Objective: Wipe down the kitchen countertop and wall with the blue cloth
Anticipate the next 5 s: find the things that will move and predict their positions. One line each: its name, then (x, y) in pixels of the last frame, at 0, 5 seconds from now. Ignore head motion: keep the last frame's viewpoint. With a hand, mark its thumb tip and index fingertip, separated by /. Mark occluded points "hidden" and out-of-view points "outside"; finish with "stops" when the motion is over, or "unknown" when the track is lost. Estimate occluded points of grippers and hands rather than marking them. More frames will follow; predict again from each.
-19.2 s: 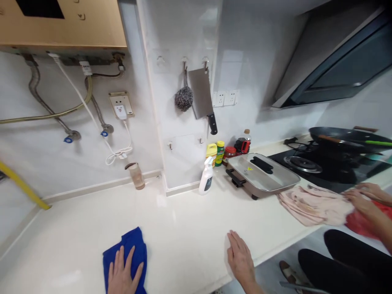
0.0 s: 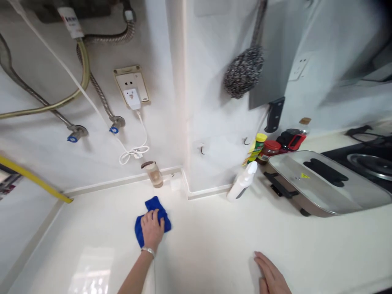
blue cloth: (152, 221) (163, 262)
left hand: (160, 217)/(158, 210) (169, 263)/(168, 245)

